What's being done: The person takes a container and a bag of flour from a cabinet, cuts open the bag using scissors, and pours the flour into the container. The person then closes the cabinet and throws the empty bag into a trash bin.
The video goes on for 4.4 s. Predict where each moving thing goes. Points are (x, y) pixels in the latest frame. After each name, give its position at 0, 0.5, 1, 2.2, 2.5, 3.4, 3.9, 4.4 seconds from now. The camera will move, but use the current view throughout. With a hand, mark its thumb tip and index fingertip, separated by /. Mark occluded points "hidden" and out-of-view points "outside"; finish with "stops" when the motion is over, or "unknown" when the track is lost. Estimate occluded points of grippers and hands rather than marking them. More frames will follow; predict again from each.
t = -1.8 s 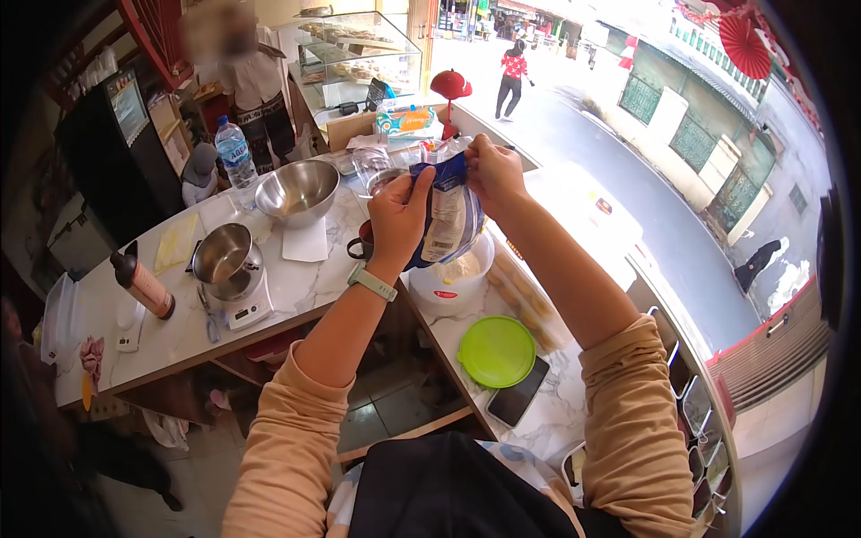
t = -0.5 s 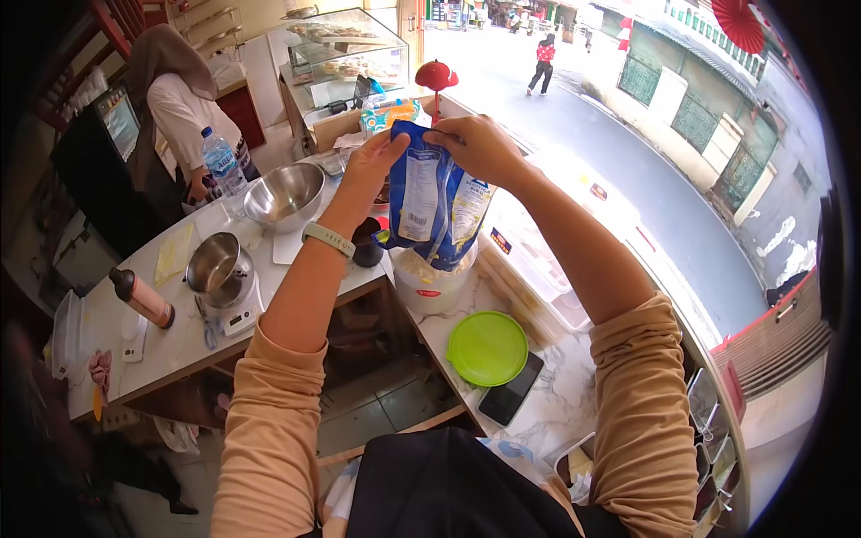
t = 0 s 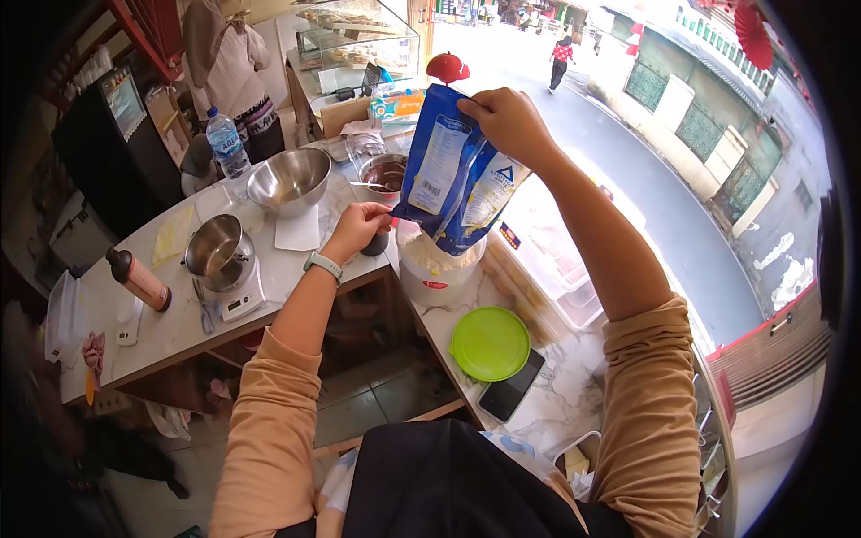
blue plastic flour bag: (457, 172) (466, 168) (455, 158) (473, 166) (476, 163) (492, 172) (497, 167) (499, 166)
left hand: (391, 219)/(394, 216) (388, 204)/(392, 208) (373, 209)/(378, 212) (383, 212)/(386, 211) (391, 210)/(392, 207) (416, 191)/(413, 179) (418, 188)/(413, 180) (422, 187)/(415, 174)
right hand: (464, 106)/(469, 119) (478, 103)/(480, 111) (467, 92)/(472, 98) (501, 102)/(499, 103) (505, 98)/(502, 101) (554, 123)/(547, 124) (560, 123)/(553, 123) unknown

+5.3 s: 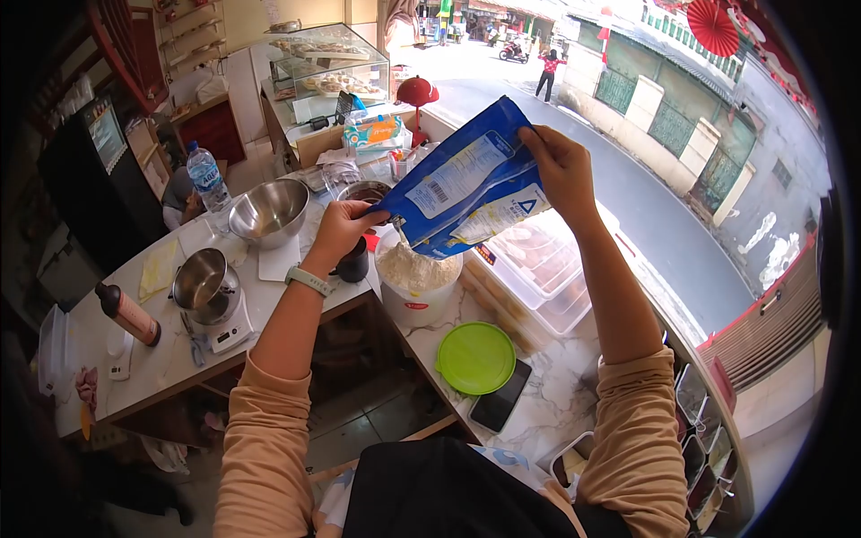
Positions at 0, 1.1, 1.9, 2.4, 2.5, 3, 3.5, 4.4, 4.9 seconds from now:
blue plastic flour bag: (468, 182) (462, 179) (474, 176) (486, 180) (488, 182) (486, 189) (486, 194) (495, 192) (496, 197)
left hand: (387, 218)/(386, 207) (377, 227)/(369, 198) (393, 214)/(394, 208) (395, 220)/(404, 212) (398, 222)/(407, 213) (405, 232)/(414, 221) (424, 240)/(428, 224) (425, 234)/(429, 223) (419, 236)/(422, 224)
right hand: (526, 135)/(519, 134) (522, 132)/(514, 130) (540, 124)/(534, 123) (548, 134)/(541, 134) (549, 137)/(542, 135) (548, 141)/(541, 138) (549, 146)/(543, 137) (561, 148)/(555, 142) (565, 154)/(559, 145)

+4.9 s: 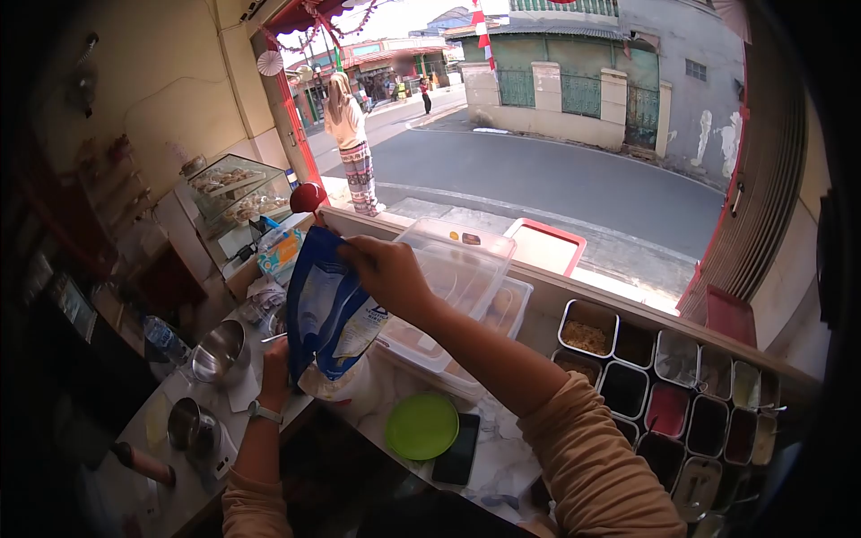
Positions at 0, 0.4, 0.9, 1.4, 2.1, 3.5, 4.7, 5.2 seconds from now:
left hand: (304, 353)/(302, 343) (298, 349)/(301, 340) (287, 354)/(295, 343) (294, 353)/(298, 344) (297, 355)/(295, 345) (283, 346)/(289, 341) (288, 349)/(285, 346) (284, 350)/(284, 346)
right hand: (346, 252)/(344, 244) (345, 255)/(344, 249) (341, 256)/(341, 250) (340, 240)/(340, 236) (332, 237)/(333, 228) (341, 245)/(340, 236) (344, 249)/(343, 244) (342, 250)/(344, 242)

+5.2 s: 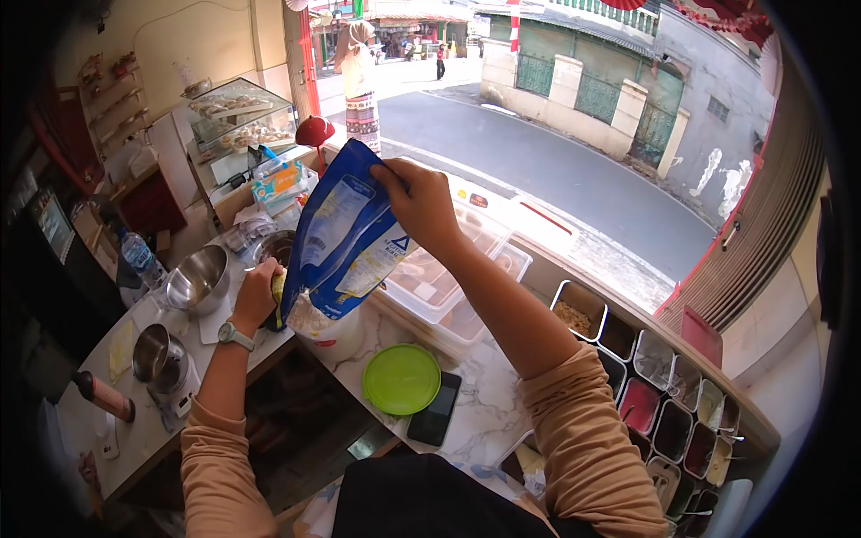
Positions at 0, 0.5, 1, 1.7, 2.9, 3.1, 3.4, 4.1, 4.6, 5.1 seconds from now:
blue plastic flour bag: (347, 231) (352, 229) (339, 217) (344, 224) (317, 195) (298, 210) (293, 218) (301, 217) (292, 200) (297, 210)
left hand: (277, 278)/(278, 273) (271, 272)/(276, 267) (263, 275)/(264, 266) (267, 281)/(259, 270) (272, 276)/(277, 263) (270, 281)/(277, 268) (271, 286)/(277, 273) (284, 298)/(272, 268) (268, 289)/(266, 279) (239, 257)/(247, 249)
right hand: (378, 171)/(378, 166) (384, 171)/(383, 168) (376, 158)/(374, 158) (392, 166)/(393, 170) (323, 135)/(326, 132) (296, 161)/(290, 151) (284, 173)/(272, 162) (304, 157)/(287, 146) (316, 131)/(313, 123) (345, 142)/(343, 133)

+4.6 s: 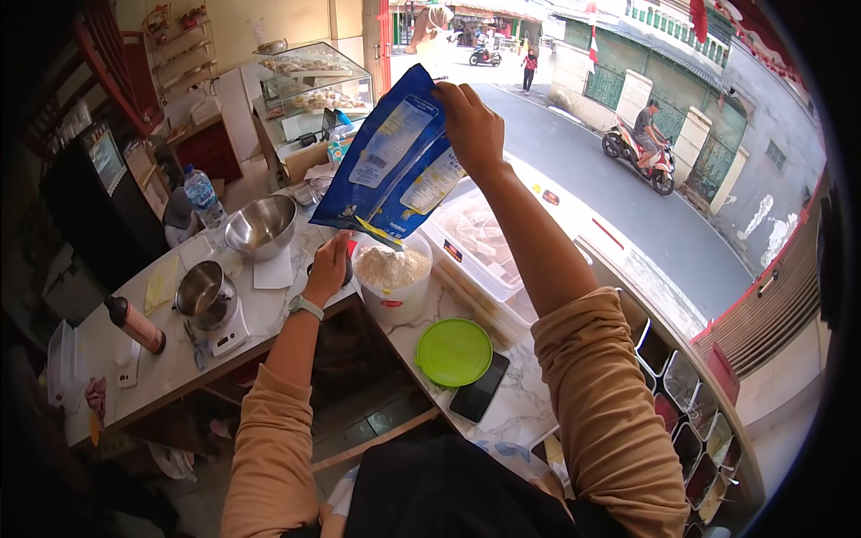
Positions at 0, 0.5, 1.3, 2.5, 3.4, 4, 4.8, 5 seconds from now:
blue plastic flour bag: (397, 159) (402, 168) (375, 161) (435, 167) (456, 191) (455, 191) (438, 187) (406, 169)
left hand: (348, 241)/(345, 232) (329, 203)/(335, 198) (311, 201)/(320, 191) (345, 212)/(346, 200) (361, 219)/(366, 208) (364, 225)/(364, 225) (371, 218)/(370, 215) (356, 211)/(356, 208)
right hand: (440, 99)/(438, 91) (462, 114)/(461, 106) (405, 110)/(408, 102) (504, 161)/(502, 168) (518, 196)/(515, 198) (518, 199)/(515, 200) (506, 188)/(504, 189) (475, 157)/(472, 154)

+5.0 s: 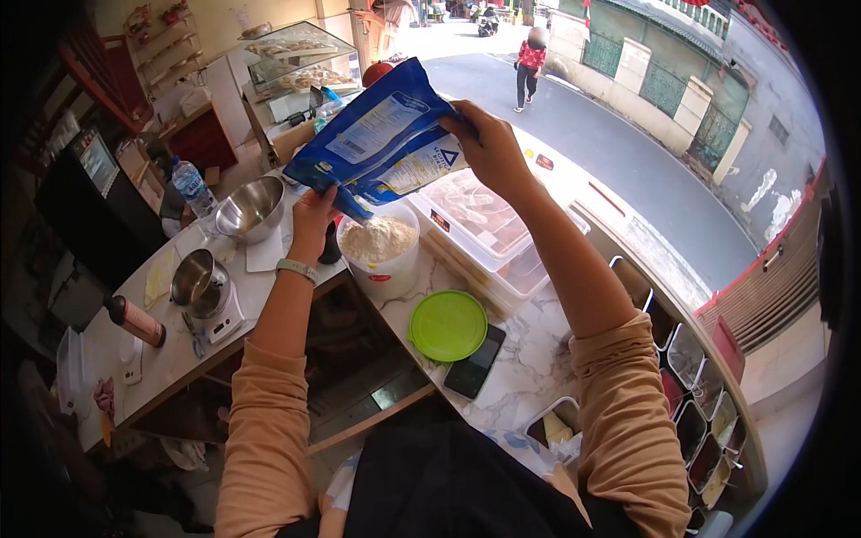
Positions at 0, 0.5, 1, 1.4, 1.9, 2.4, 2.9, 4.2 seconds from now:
blue plastic flour bag: (381, 139) (354, 132) (280, 217) (218, 398) (226, 372) (261, 353) (309, 358) (352, 369)
left hand: (335, 186)/(336, 183) (318, 196)/(317, 191) (191, 264)/(196, 252) (171, 380)/(175, 375) (188, 384)/(194, 378) (237, 344)/(241, 338) (295, 355)/(286, 341) (311, 348)/(322, 338)
right hand: (449, 119)/(447, 116) (408, 89)/(405, 87) (364, 212)/(363, 207) (387, 267)/(384, 262) (362, 269)/(361, 260) (369, 303)/(366, 295) (386, 354)/(384, 344) (296, 291)/(290, 295)

